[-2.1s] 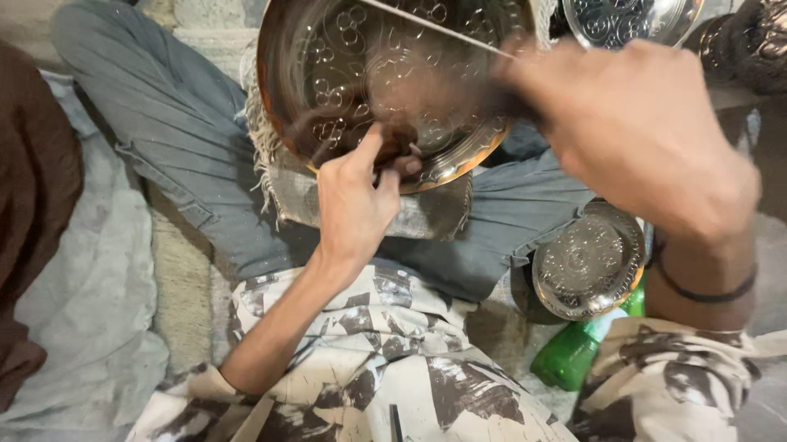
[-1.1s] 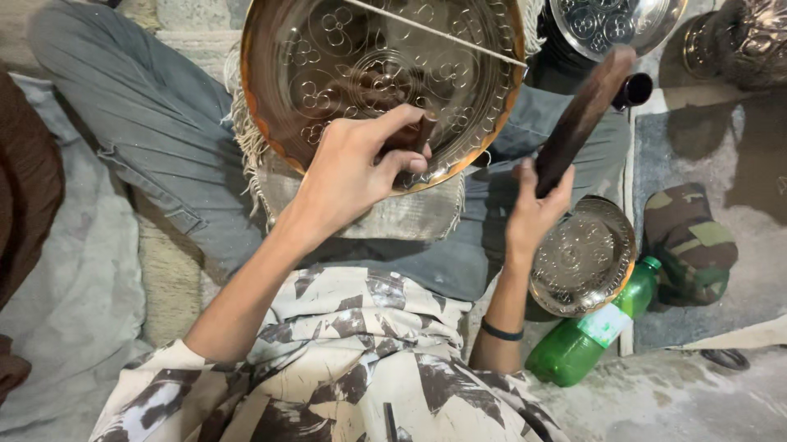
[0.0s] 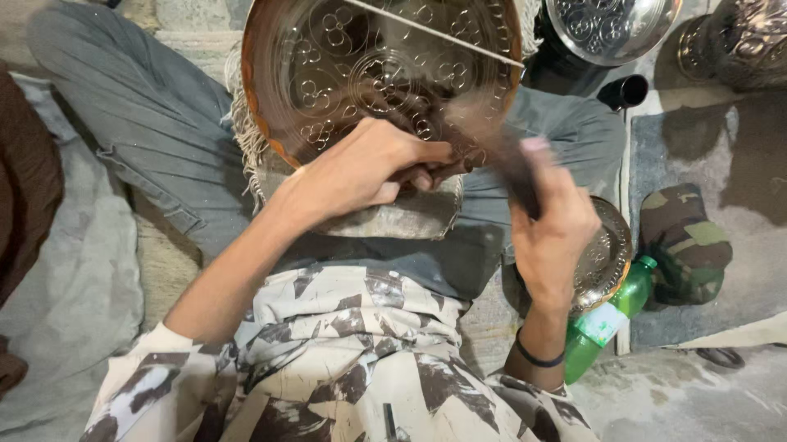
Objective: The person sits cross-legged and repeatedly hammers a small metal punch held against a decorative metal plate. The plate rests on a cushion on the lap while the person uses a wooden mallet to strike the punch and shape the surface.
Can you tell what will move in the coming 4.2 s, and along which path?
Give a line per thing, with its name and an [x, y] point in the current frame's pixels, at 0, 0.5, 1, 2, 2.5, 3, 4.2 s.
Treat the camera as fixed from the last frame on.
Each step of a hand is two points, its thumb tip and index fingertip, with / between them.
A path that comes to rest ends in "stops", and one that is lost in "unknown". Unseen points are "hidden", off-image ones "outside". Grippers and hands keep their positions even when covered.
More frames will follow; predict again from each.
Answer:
wooden mallet: [498, 153] [564, 131] [567, 107] [458, 103] [540, 115] [643, 206] [455, 129]
small metal punch: [443, 167] [430, 158] [436, 161] [404, 142] [428, 158] [436, 182] [397, 148]
left hand: [398, 181]/[445, 161] [414, 174]/[434, 148] [393, 174]/[435, 146] [376, 165]/[406, 125] [383, 173]/[429, 150] [376, 194]/[434, 174] [383, 163]/[409, 137]
right hand: [509, 197]/[525, 149] [525, 173]/[588, 132] [516, 145]/[594, 97] [505, 145]/[505, 90] [509, 168]/[543, 114] [547, 191]/[635, 182] [502, 179]/[477, 114]

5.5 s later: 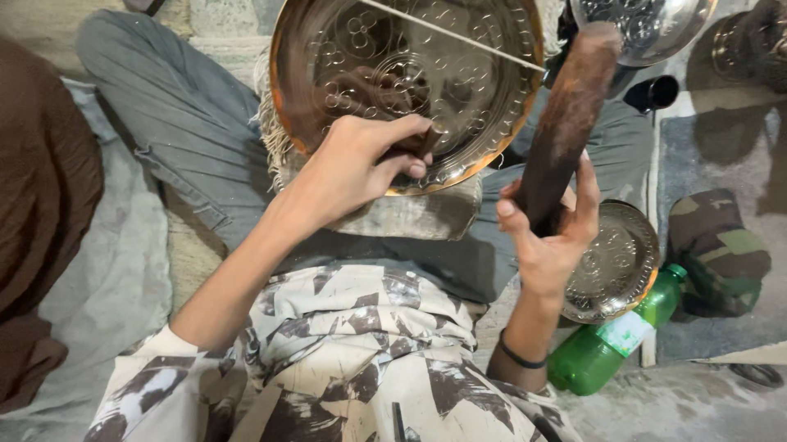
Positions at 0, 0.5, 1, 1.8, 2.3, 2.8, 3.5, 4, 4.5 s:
wooden mallet: [569, 133] [498, 121] [508, 137] [560, 152] [483, 177] [479, 113] [453, 90] [579, 155] [623, 177]
small metal punch: [427, 144] [424, 145] [434, 155] [448, 171] [441, 181] [425, 141] [375, 140] [459, 180] [460, 180]
left hand: [413, 162]/[430, 134] [393, 161]/[432, 125] [386, 174]/[438, 133] [402, 185]/[454, 160] [397, 193]/[471, 163] [397, 165]/[425, 134] [386, 155]/[390, 131] [405, 191]/[467, 167] [417, 192]/[469, 165]
right hand: [505, 205]/[585, 155] [523, 173]/[609, 100] [513, 183]/[569, 113] [509, 205]/[579, 166] [503, 207]/[565, 177] [514, 161]/[528, 93] [503, 160]/[496, 84] [507, 212]/[568, 174] [525, 211]/[603, 195]

